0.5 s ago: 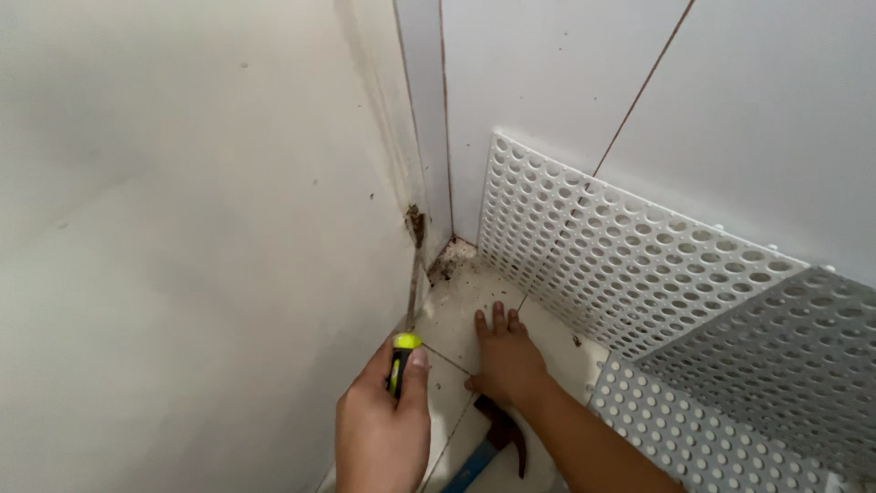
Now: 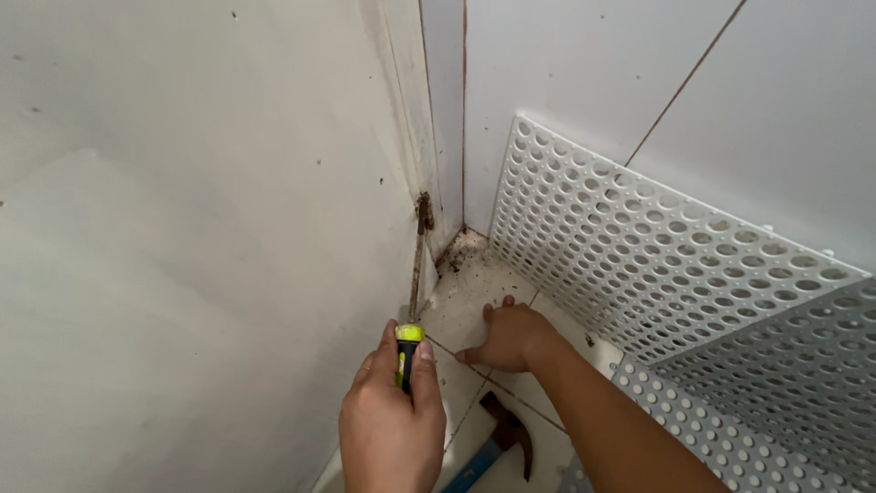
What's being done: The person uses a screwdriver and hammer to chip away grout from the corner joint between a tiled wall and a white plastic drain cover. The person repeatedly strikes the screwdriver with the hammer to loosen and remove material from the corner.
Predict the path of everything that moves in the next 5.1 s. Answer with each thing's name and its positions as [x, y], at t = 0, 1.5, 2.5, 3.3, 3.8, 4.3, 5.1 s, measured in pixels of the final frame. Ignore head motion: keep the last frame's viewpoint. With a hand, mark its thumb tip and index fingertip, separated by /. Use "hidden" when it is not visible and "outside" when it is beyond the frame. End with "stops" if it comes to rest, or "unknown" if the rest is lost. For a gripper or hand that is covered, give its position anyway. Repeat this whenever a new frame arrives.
screwdriver with yellow-green and black handle: [412, 315] [424, 312] [416, 302] [450, 396] [484, 375] [521, 400] [525, 409]
left hand: [425, 344]/[387, 319] [439, 339]/[436, 342] [429, 326]/[425, 348] [470, 430]/[450, 430] [502, 430]/[485, 399] [545, 447]/[527, 421] [545, 470]/[522, 423]
right hand: [460, 363]/[493, 305] [465, 366]/[497, 301] [468, 360]/[493, 302] [616, 455]/[605, 380] [544, 441]/[543, 379] [532, 482]/[505, 432] [542, 480]/[520, 457]

